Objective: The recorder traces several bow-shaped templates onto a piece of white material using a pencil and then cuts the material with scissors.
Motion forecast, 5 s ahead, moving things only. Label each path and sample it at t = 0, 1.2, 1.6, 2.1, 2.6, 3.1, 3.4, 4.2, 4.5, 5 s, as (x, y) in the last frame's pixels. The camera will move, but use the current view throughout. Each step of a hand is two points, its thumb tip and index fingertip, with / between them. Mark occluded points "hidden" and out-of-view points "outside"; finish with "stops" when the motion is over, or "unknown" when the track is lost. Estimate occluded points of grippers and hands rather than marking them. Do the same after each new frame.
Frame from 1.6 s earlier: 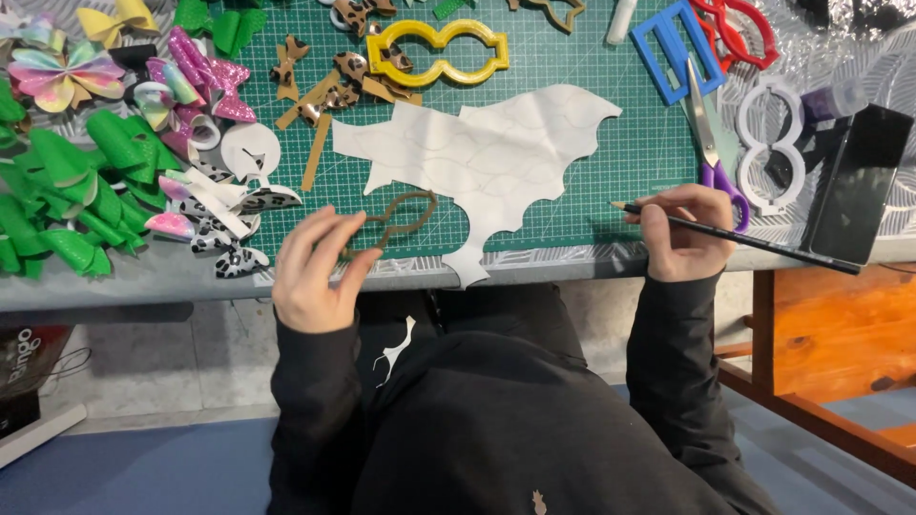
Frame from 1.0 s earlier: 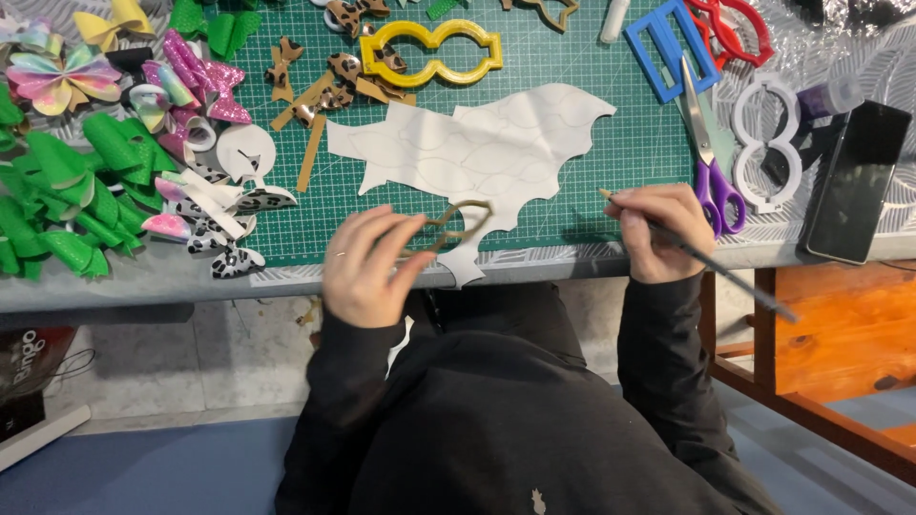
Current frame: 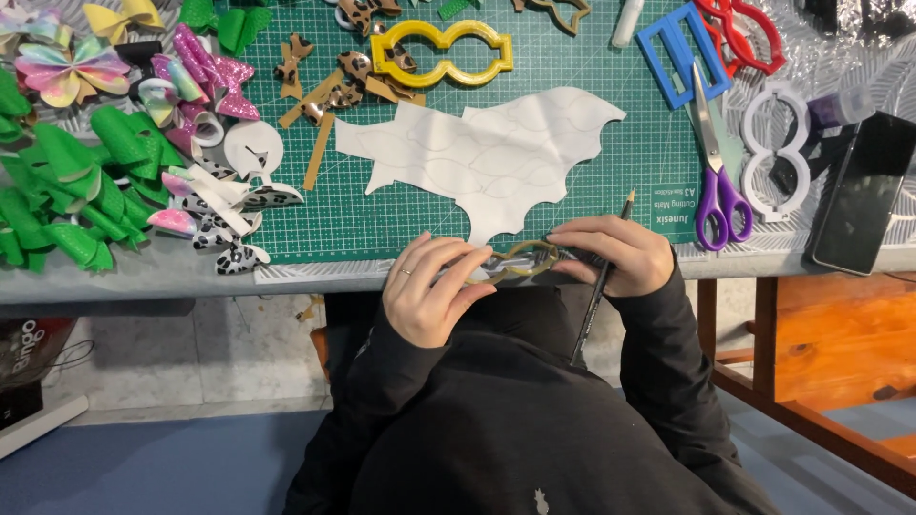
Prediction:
black pencil: (603, 279) (718, 238) (723, 239) (663, 147) (600, 47) (639, 133) (586, 231) (578, 236) (600, 227) (619, 219)
gold rounded bow template: (504, 265) (655, 161) (658, 162) (677, 52) hidden hidden hidden hidden hidden hidden
gold fishtail bow template: (554, 7) (554, 7) (554, 7) (554, 7) (554, 7) (547, 129) (510, 215) (506, 214) (525, 203) (547, 199)
left hand: (496, 285)/(485, 248) (431, 286)/(426, 269) (431, 285)/(428, 268) (427, 289)/(423, 270) (411, 289)/(407, 273) (434, 273)/(419, 273) (487, 240)/(470, 201) (491, 233)/(478, 194) (494, 237)/(479, 192) (511, 237)/(496, 188)
right hand: (553, 265)/(557, 232) (695, 195)/(713, 182) (695, 194)/(713, 181) (709, 87)/(714, 70) (581, 19)/outside (589, 119)/(608, 74) (536, 231)/(547, 190) (529, 236)/(544, 193) (551, 220)/(569, 180) (571, 214)/(594, 172)

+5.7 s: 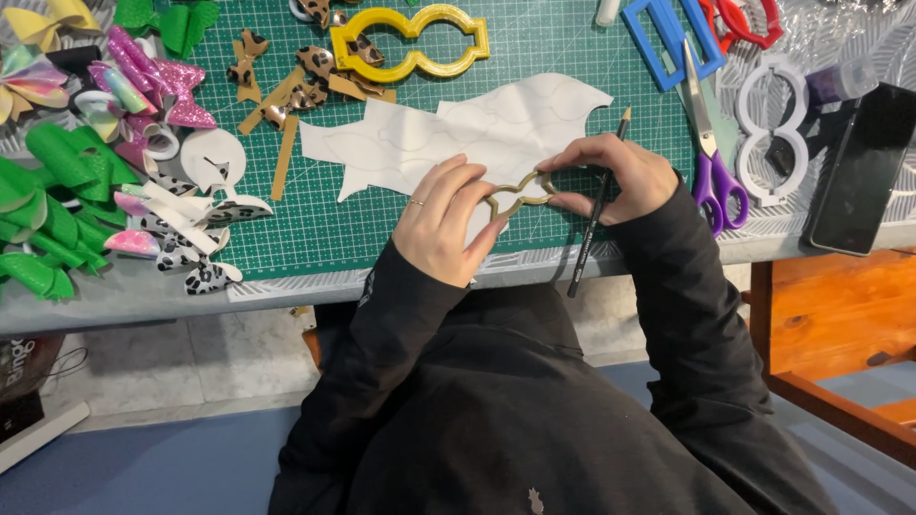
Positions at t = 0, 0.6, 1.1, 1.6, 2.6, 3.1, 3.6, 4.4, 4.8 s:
black pencil: (600, 203) (603, 203) (589, 212) (573, 218) stops
gold fishtail bow template: (518, 196) (520, 196) (502, 206) (491, 204) stops
left hand: (499, 220)/(485, 190) (501, 223)/(488, 192) (477, 235)/(446, 172) (473, 226)/(457, 196) (465, 215)/(454, 184) (471, 219)/(455, 183) (469, 217)/(458, 186) stops
right hand: (550, 206)/(569, 158) (552, 206)/(571, 157) (538, 213)/(561, 176) (524, 217)/(544, 168) (518, 217)/(543, 169) (516, 217)/(544, 173) (517, 219)/(542, 173) (519, 219)/(547, 175) (521, 218)/(550, 171)

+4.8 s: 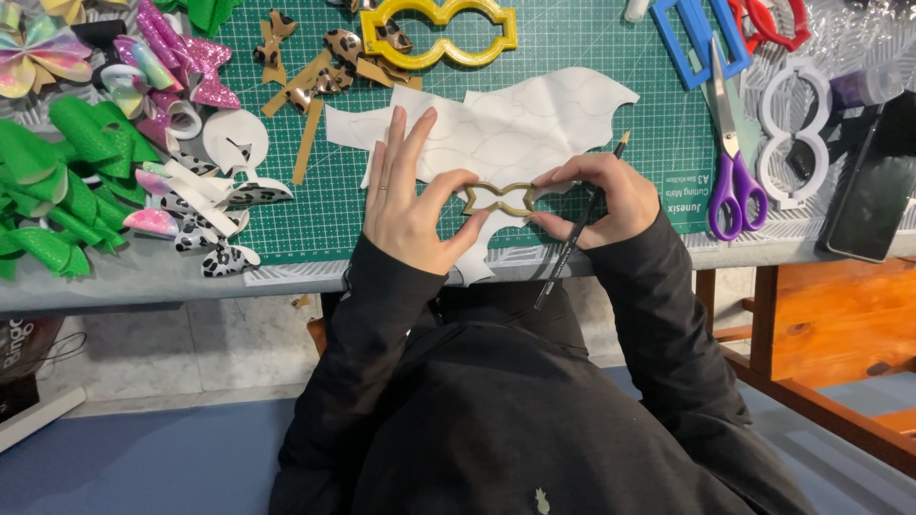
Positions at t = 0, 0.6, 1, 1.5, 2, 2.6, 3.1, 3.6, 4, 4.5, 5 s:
black pencil: (581, 222) (582, 222) (629, 165) (591, 188) (564, 228) (587, 243) (618, 204) (591, 180) (589, 184) (585, 150) (608, 147)
gold fishtail bow template: (499, 199) (499, 200) (495, 200) (480, 201) (468, 205) (492, 202) (493, 205) (480, 200) (477, 200) (483, 203) (489, 205)
right hand: (532, 218)/(563, 172) (531, 223)/(551, 178) (550, 186)/(559, 166) (504, 190)/(536, 182) (489, 208)/(498, 213) (508, 205)/(527, 220) (535, 181)/(565, 185) (508, 191)/(536, 181) (504, 188)/(533, 180) (502, 189)/(529, 175) (523, 189)/(551, 177)

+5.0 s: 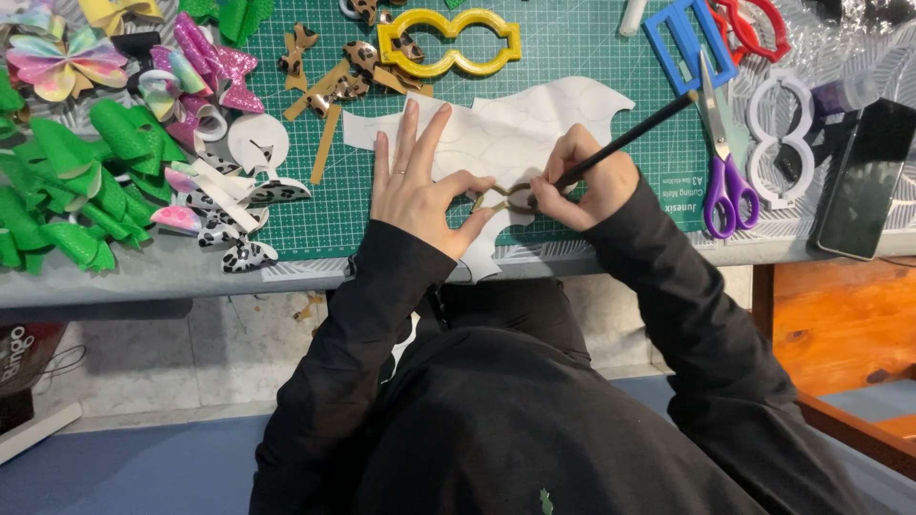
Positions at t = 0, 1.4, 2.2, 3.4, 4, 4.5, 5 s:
white material sheet: (497, 147) (497, 147) (497, 147) (506, 160) (531, 156) (447, 162) (446, 177)
black pencil: (615, 146) (591, 173) (610, 144) (743, 97) (817, 107) (737, 202) (620, 220)
gold fishtail bow template: (505, 199) (505, 202) (549, 121) (570, 39) stops
blue rectangular template: (706, 40) (706, 40) (706, 40) (705, 40) (763, 43) (668, 131) (537, 191)
left hand: (488, 214)/(478, 195) (487, 219)/(479, 197) (478, 243)/(458, 200) (504, 188)/(514, 122) (523, 167)/(500, 124) (420, 189)/(416, 155) (454, 213)/(418, 166)
right hand: (534, 187)/(561, 174) (541, 181)/(551, 177) (578, 140)/(588, 94) (715, 94)/(740, 67) (771, 95)/(806, 65) (680, 190)/(705, 148) (574, 215)/(583, 184)

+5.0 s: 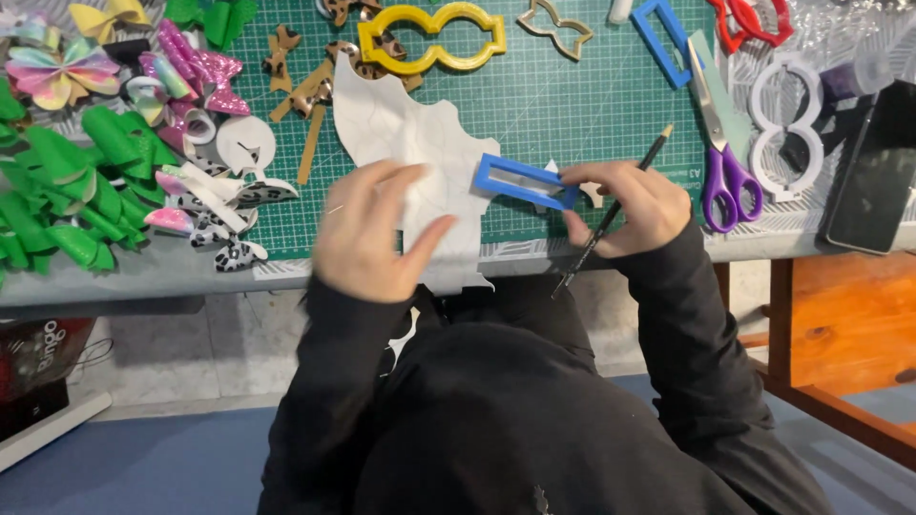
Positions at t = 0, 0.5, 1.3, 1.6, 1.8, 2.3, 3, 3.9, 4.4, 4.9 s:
white material sheet: (429, 172) (410, 128) stops
black pencil: (613, 212) (611, 183) (612, 179) (649, 189) (683, 173) (669, 205) (588, 166) (628, 281) (653, 302) hidden
blue rectangular template: (525, 183) (526, 176) (528, 173) (530, 171) (528, 173) (531, 177) (519, 180) (531, 271) (576, 228) (651, 101)
left hand: (440, 208)/(399, 161) (500, 199)/(503, 160) (501, 198)/(505, 157) (503, 197)/(504, 164) (505, 200)/(505, 168) (508, 199)/(503, 169) (498, 200)/(501, 172) (505, 290)/(502, 244) (473, 323)/(454, 279) (381, 341)/(367, 317)
right hand: (567, 207)/(573, 175) (559, 213)/(568, 171) (556, 207)/(573, 171) (600, 203)/(598, 169) (657, 188)/(644, 189) (596, 197)/(625, 195) (522, 178)/(552, 172) (568, 278)/(564, 243) (630, 242)/(617, 206) unknown

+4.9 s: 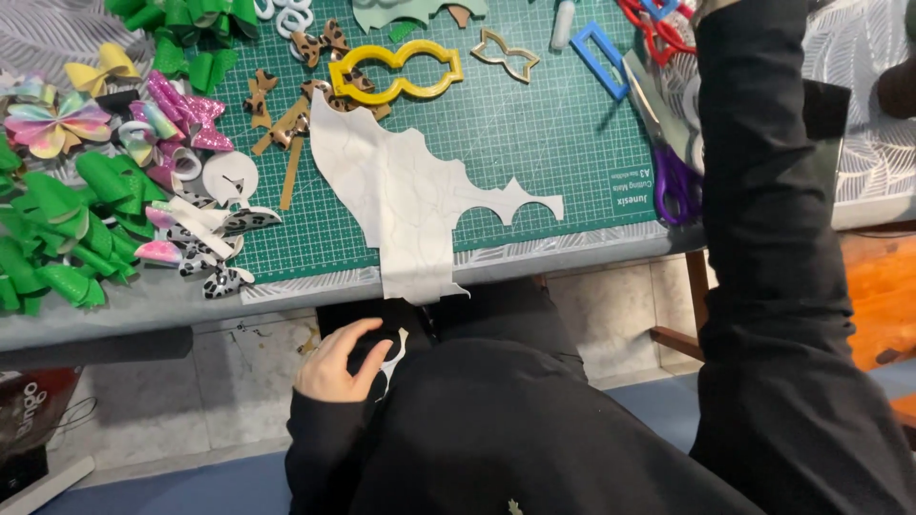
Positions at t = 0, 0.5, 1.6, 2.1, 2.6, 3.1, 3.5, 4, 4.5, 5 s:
white material sheet: (411, 195) (411, 195) (415, 190) (421, 189) (425, 190) (436, 171) (438, 178) (442, 204) (444, 188) (450, 197)
blue rectangular template: (612, 90) (654, 5) hidden outside outside outside hidden hidden hidden hidden
purple-handled scissors: (660, 146) (660, 146) (660, 146) (660, 146) (660, 146) (660, 146) (687, 153) (709, 245) (638, 203) (553, 290)
left hand: (387, 343)/(372, 321) (422, 316)/(419, 304) (427, 307)/(428, 307) (432, 304)/(435, 297) (437, 299)/(442, 296) (464, 280)/(473, 285) (485, 285)/(498, 286) (529, 265)/(536, 250) (541, 238)/(546, 233) (556, 214)/(557, 199)

